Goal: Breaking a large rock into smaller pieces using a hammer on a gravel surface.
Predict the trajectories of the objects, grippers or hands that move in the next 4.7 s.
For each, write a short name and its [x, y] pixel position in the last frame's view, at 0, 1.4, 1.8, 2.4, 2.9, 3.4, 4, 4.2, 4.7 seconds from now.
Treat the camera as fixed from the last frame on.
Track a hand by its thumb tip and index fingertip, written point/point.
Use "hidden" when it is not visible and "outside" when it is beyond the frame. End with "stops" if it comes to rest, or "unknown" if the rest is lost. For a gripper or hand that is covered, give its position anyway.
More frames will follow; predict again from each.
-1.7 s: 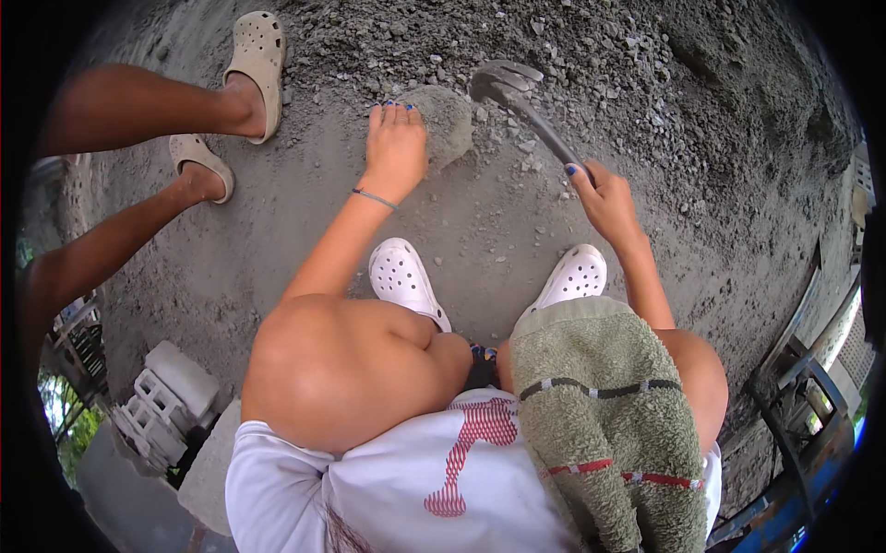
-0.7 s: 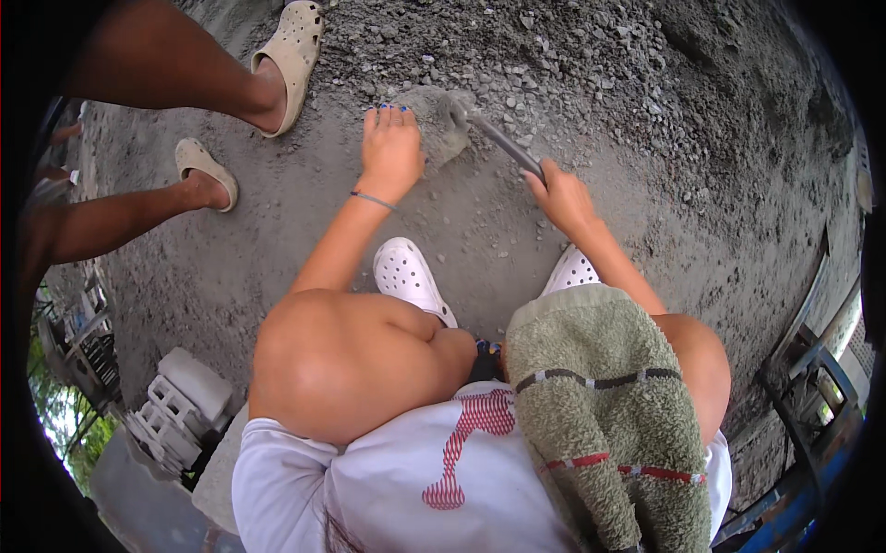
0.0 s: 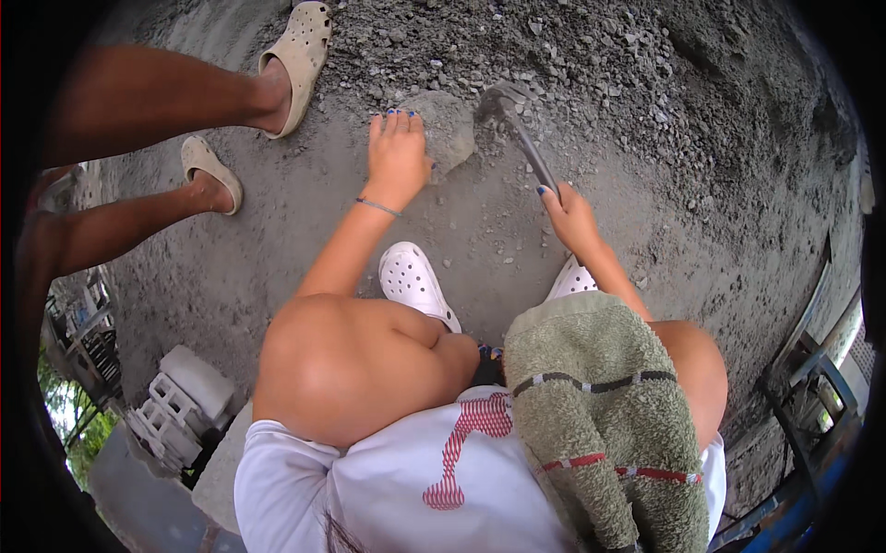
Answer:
metal claw hammer: [526, 142] [545, 88] [508, 150] [509, 151] [666, 91] [694, 79] [659, 66] [536, 126] [678, 69]
right hand: [543, 185]/[549, 192] [571, 154]/[579, 162] [533, 196]/[545, 197] [531, 192]/[548, 192] [611, 151]/[599, 152] [651, 127]/[626, 135] [629, 117]/[613, 125] [548, 181]/[557, 178] [639, 126]/[605, 127]

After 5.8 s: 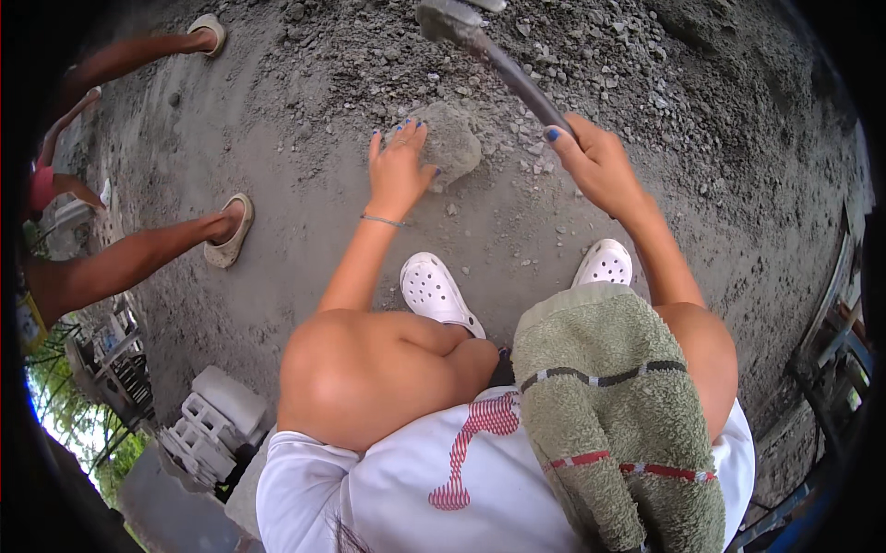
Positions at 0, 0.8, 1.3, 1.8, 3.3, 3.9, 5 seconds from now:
metal claw hammer: [509, 72] [614, 77] [518, 97] [490, 119] [531, 189] [580, 138] [536, 139]
right hand: [549, 133]/[557, 146] [606, 144]/[591, 153] [554, 153]/[563, 163] [533, 159]/[546, 170] [572, 229]/[587, 224] [610, 179]/[627, 180] [563, 172]/[574, 182]

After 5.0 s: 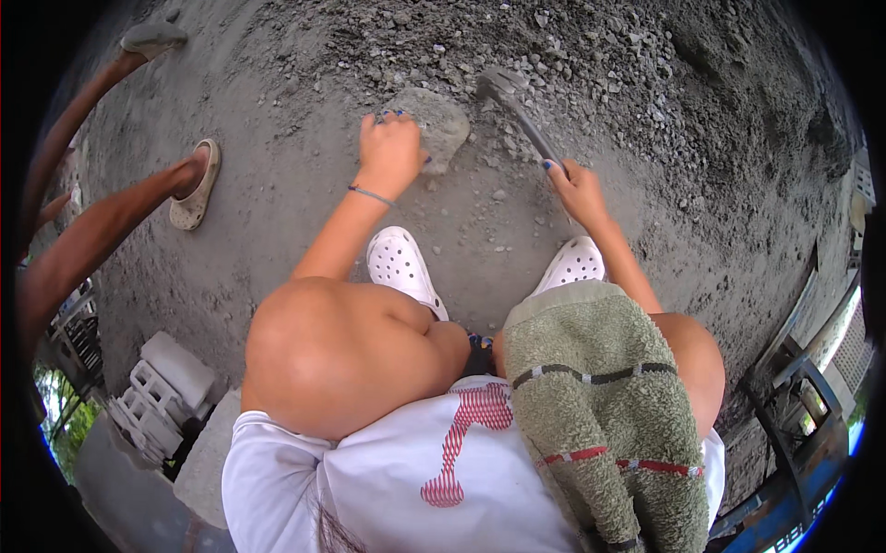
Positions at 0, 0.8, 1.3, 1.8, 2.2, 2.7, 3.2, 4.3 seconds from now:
metal claw hammer: [526, 126] [569, 77] [565, 98] [559, 116] [558, 145] [575, 126] [535, 141] [526, 151]
left hand: [424, 154]/[406, 125] [410, 159]/[393, 141] [419, 155]/[404, 139] [418, 156]/[404, 142] [414, 153]/[401, 142] [418, 152]/[407, 142] [421, 152]/[410, 141] [417, 153]/[401, 137]
right hand: [548, 162]/[557, 173] [583, 127]/[587, 151] [584, 144]/[589, 166] [572, 151]/[580, 163] [596, 187]/[607, 192] [613, 159]/[634, 159] [562, 180]/[576, 187] [551, 193]/[563, 200]

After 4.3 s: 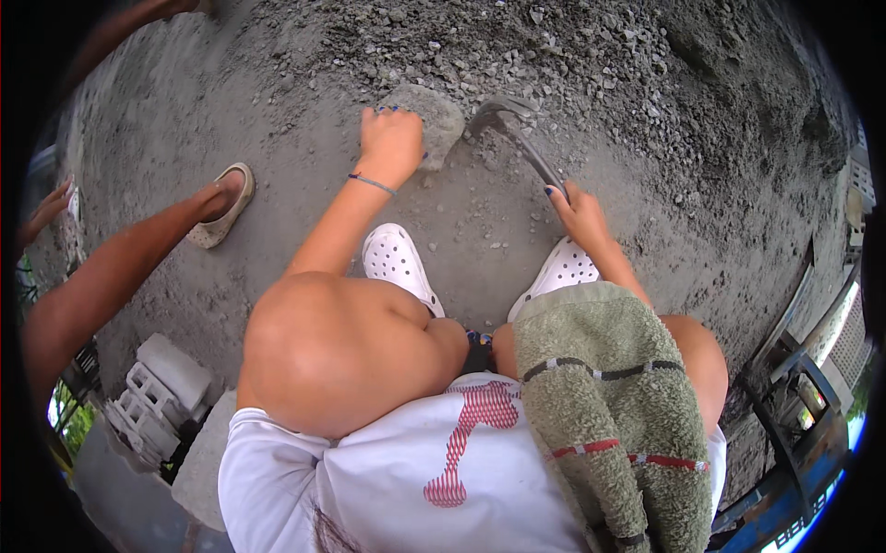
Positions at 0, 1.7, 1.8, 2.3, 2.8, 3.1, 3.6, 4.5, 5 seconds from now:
metal claw hammer: [527, 149] [543, 163] [548, 162] [535, 167] [550, 163] [581, 151] [756, 143] [534, 147] [734, 211]
large gray rock: [426, 124] [423, 123] [424, 123] [457, 129] [467, 129] [469, 123] [464, 141] [467, 139] [472, 137]
left hand: [420, 149]/[405, 133] [423, 134]/[363, 104] [424, 137]/[365, 103] [461, 156]/[417, 81] [473, 158]/[434, 81] [473, 169]/[483, 117] [458, 188]/[468, 159] [466, 183]/[483, 162] [465, 182]/[482, 159]
right hand: [552, 191]/[563, 198] [557, 208]/[563, 217] [557, 207]/[561, 216] [549, 211]/[559, 212] [562, 206]/[565, 211] [587, 200]/[588, 207] [702, 203]/[657, 180] [550, 189]/[558, 200] [665, 220]/[633, 193]

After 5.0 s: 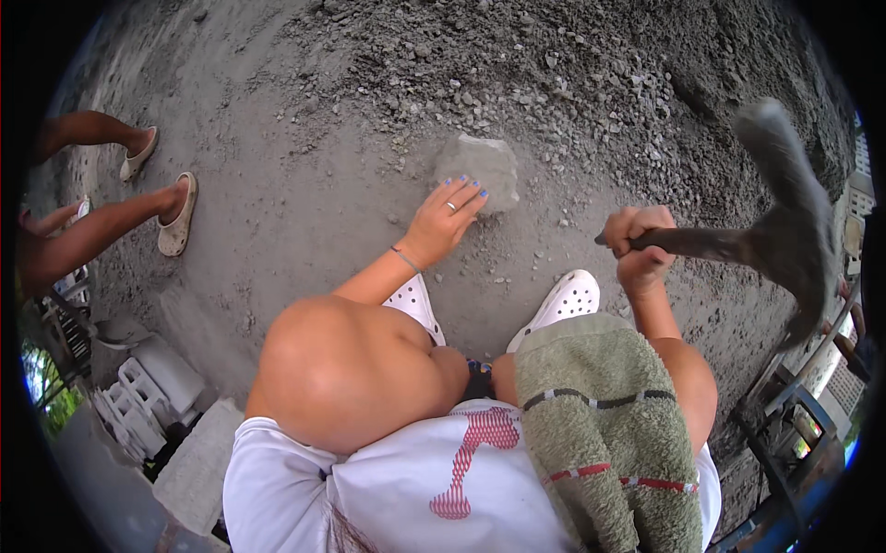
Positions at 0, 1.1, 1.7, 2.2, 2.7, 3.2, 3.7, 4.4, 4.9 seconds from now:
metal claw hammer: [727, 245] [648, 135] [615, 149] [558, 196] [707, 231] [589, 163] [556, 186] [572, 185] [630, 186]
left hand: [467, 218]/[485, 196] [458, 217]/[474, 196] [461, 218]/[477, 196] [468, 222]/[486, 202] [465, 216]/[483, 195] [464, 215]/[481, 194] [462, 218]/[479, 198] [466, 218]/[482, 198] [477, 200]/[492, 180]
right hand: [661, 257]/[630, 231] [650, 195]/[634, 217] [622, 202]/[614, 227] [568, 236]/[577, 243] [658, 245]/[637, 226] [594, 219]/[596, 236] [568, 222]/[577, 235] [581, 227]/[588, 241] [606, 221]/[604, 224]

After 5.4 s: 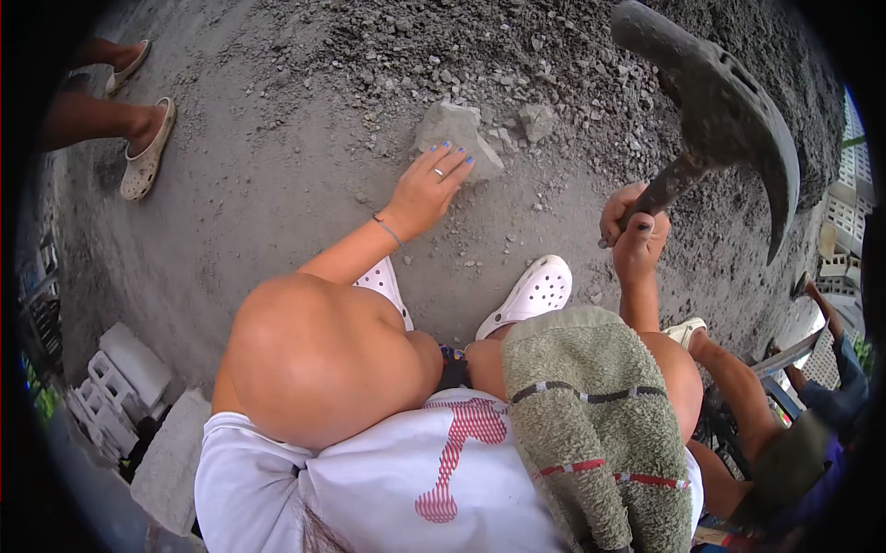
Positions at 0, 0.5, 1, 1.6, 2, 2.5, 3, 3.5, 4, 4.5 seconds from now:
metal claw hammer: [685, 169] [582, 146] [539, 170] [542, 175] [596, 165] [610, 125] [581, 105] [545, 141] [574, 168] [659, 159]
right hand: [631, 202]/[606, 214] [588, 196]/[584, 220] [552, 207]/[554, 230] [551, 207]/[559, 217] [579, 199]/[585, 202] [586, 176]/[580, 187] [578, 162]/[576, 179] [557, 182]/[563, 199] [570, 203]/[576, 213] [611, 190]/[603, 191]

